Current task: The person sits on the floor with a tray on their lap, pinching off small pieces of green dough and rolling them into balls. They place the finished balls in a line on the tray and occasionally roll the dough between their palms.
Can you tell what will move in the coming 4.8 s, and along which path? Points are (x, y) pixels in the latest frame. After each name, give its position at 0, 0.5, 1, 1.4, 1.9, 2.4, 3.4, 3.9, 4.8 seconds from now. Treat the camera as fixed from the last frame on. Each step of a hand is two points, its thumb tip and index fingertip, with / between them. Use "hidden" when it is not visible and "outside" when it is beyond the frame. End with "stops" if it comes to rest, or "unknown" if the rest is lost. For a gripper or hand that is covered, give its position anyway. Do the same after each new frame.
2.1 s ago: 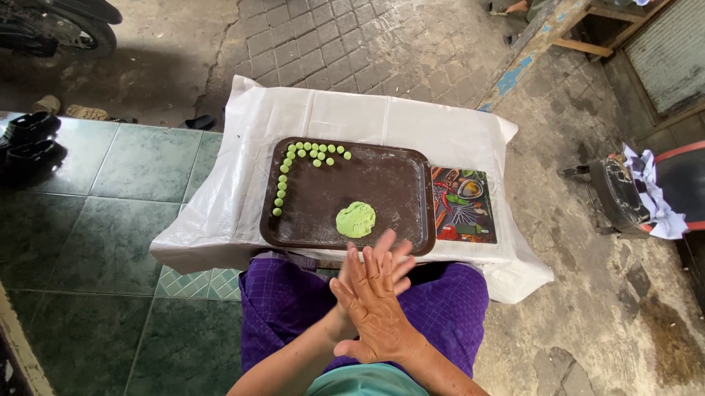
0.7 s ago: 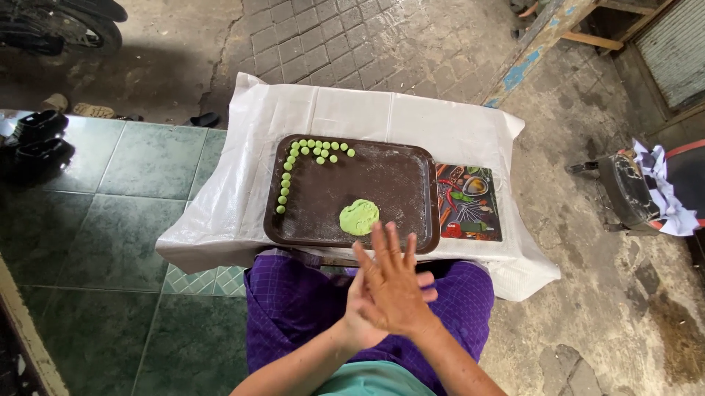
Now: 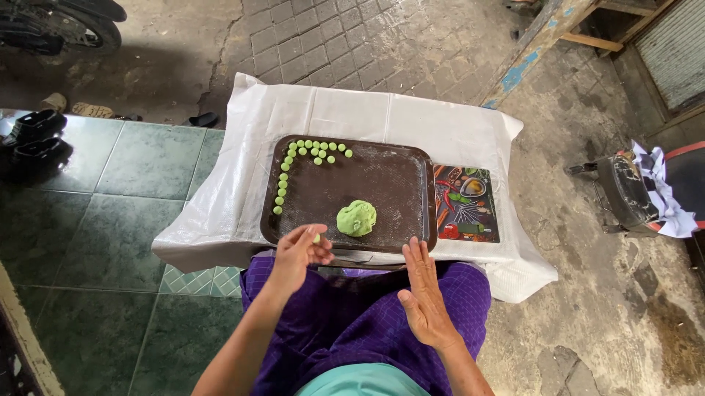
small green dough ball: (316, 238) (320, 175) (317, 161) stops
small piece of green dough: hidden hidden hidden hidden hidden hidden (381, 232) (417, 226) (464, 219)
left hand: (314, 231)/(327, 229) (326, 179)/(310, 163) (351, 230)/(352, 211) (353, 228)/(358, 217) (351, 236)/(359, 220) (350, 232)/(358, 221) (353, 233)/(361, 218) stops
right hand: (402, 293)/(406, 249) (372, 261)/(378, 237) (357, 237)/(370, 216) (357, 236)/(365, 221) (361, 231)/(364, 224) (360, 236)/(364, 231) (381, 240)/(382, 232) (426, 232)/(423, 225) (463, 220)/(466, 214)

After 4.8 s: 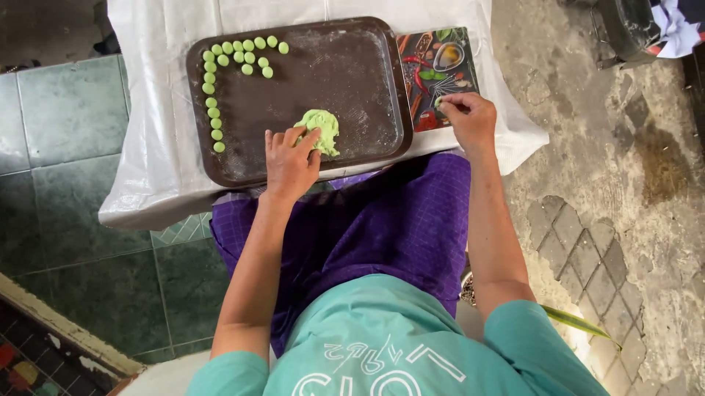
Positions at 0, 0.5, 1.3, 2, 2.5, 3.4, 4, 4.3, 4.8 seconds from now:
small piece of green dough: (438, 103) (424, 102) (427, 99) (427, 99) (429, 96) (417, 93) (346, 169) stops
left hand: (316, 152)/(318, 131) (315, 152)/(317, 132) (317, 152)/(318, 133) (313, 152)/(316, 132) (318, 154)/(316, 132) (323, 177)/(319, 161) (340, 169)/(341, 157) (342, 169)/(347, 159) (344, 175)/(342, 160)
right hand: (437, 106)/(440, 97) (434, 102)/(431, 93) (364, 139)/(365, 136) (336, 160)/(344, 161) (430, 103)/(434, 103) (420, 97)/(420, 95) (357, 171)/(357, 161) stops

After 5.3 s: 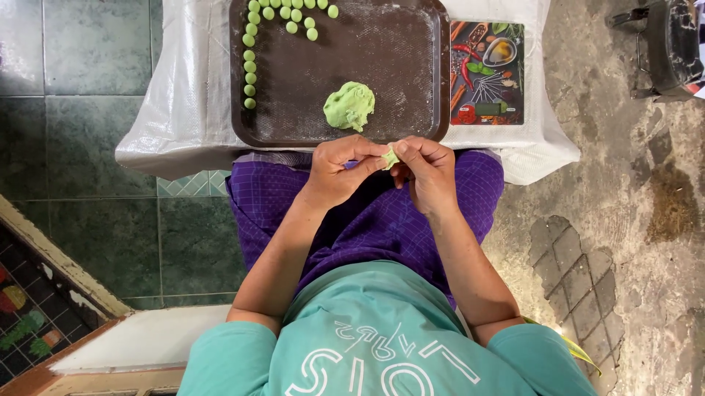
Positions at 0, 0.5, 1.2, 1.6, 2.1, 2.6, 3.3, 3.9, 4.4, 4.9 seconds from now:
small piece of green dough: (390, 158) (384, 159) (385, 151) (389, 154) (384, 149) (385, 155) (383, 154) (382, 154) (391, 150) (404, 146)
left hand: (383, 161)/(383, 149) (385, 159)/(384, 142) (380, 152)/(383, 140) (389, 157)/(392, 147) (381, 153)/(382, 139) (379, 154)/(387, 150) (379, 156)/(382, 153) (375, 157)/(379, 153) (375, 152)/(380, 148) (344, 121)/(349, 114)
right hand: (399, 145)/(395, 153) (394, 156)/(385, 163) (391, 154)/(390, 144) (400, 148)/(393, 147) (390, 151)/(390, 145) (391, 147)/(384, 147) (392, 149)/(382, 143) (390, 154)/(385, 142) (387, 156)/(389, 139) (400, 157)/(403, 141)

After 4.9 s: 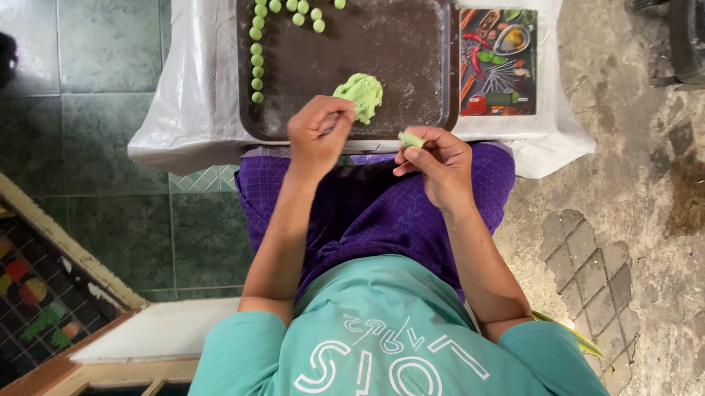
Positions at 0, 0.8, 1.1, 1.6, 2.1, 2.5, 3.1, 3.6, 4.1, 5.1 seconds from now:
small piece of green dough: (411, 140) (480, 86) (476, 88) (432, 99) (385, 137) (395, 144) (398, 155) (388, 146) (390, 144) (389, 154)
left hand: (350, 115)/(355, 108) (348, 100)/(352, 102) (355, 105)/(349, 113) (347, 102)/(356, 99) (381, 138)/(386, 127) (397, 145)/(400, 130) (395, 156)/(394, 149) (385, 148)/(389, 140) stops
right hand: (407, 150)/(410, 134) (513, 83)/(511, 72) (476, 88)/(483, 86) (437, 105)/(437, 97) (388, 141)/(389, 130) (396, 133)/(399, 134) (402, 141)/(395, 151) (391, 152)/(387, 164) (391, 136)/(389, 148) (396, 141)/(392, 150)

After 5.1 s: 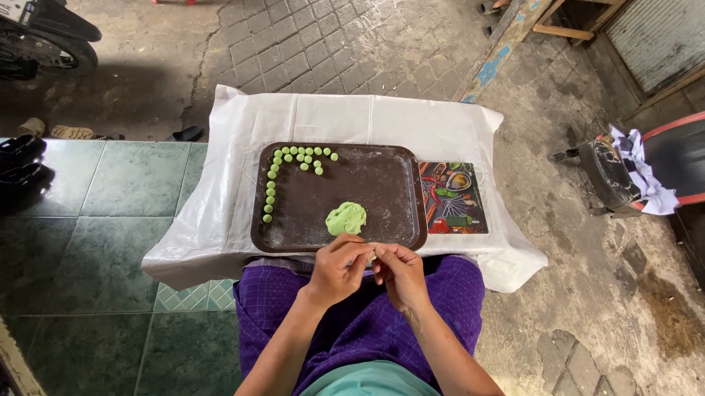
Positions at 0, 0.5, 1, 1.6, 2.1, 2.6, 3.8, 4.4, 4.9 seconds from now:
small piece of green dough: (373, 256) (376, 258) (373, 256) (380, 260) (376, 255) (378, 249) (381, 237) (381, 241) (380, 248)
left hand: (372, 251)/(376, 247) (369, 257)/(376, 247) (372, 252)/(372, 248) (376, 256)/(378, 253) (374, 248)/(380, 244) (372, 250)/(379, 246) (376, 239)/(379, 231) (370, 240)/(374, 233) (379, 249)/(381, 239)
right hand: (379, 248)/(376, 256) (382, 252)/(376, 257) (377, 254)/(373, 254) (382, 251)/(383, 265) (380, 248)/(377, 260) (382, 251)/(381, 243) (387, 238)/(383, 231) (386, 249)/(381, 243) (383, 249)/(386, 244)

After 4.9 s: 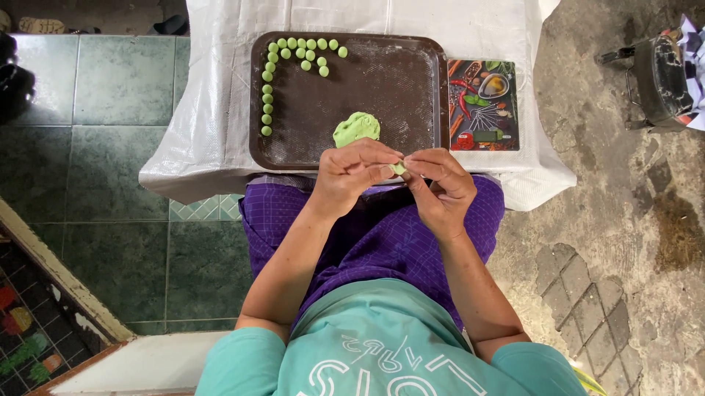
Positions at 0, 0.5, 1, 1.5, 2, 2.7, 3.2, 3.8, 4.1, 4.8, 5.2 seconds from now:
small piece of green dough: (399, 168) (399, 159) (401, 165) (385, 157) (397, 162) (401, 168) (464, 128) (469, 131) (469, 132) (398, 157) (398, 155)
left hand: (397, 170)/(400, 157) (396, 164)/(396, 154) (391, 165)/(396, 157) (374, 159)/(375, 152) (386, 163)/(394, 155) (390, 166)/(392, 165) (350, 134)/(353, 135) (351, 143)/(352, 147) (345, 140)/(349, 141) (393, 161)/(392, 145) (396, 163)/(397, 147)
right hand: (401, 169)/(406, 163) (401, 166)/(407, 158) (398, 170)/(404, 161) (459, 136)/(504, 65) (395, 172)/(398, 154) (392, 175)/(397, 161) (461, 131)/(467, 125) (470, 133)/(475, 126) (467, 136)/(472, 127) (400, 162)/(401, 154) (404, 157)/(409, 150)

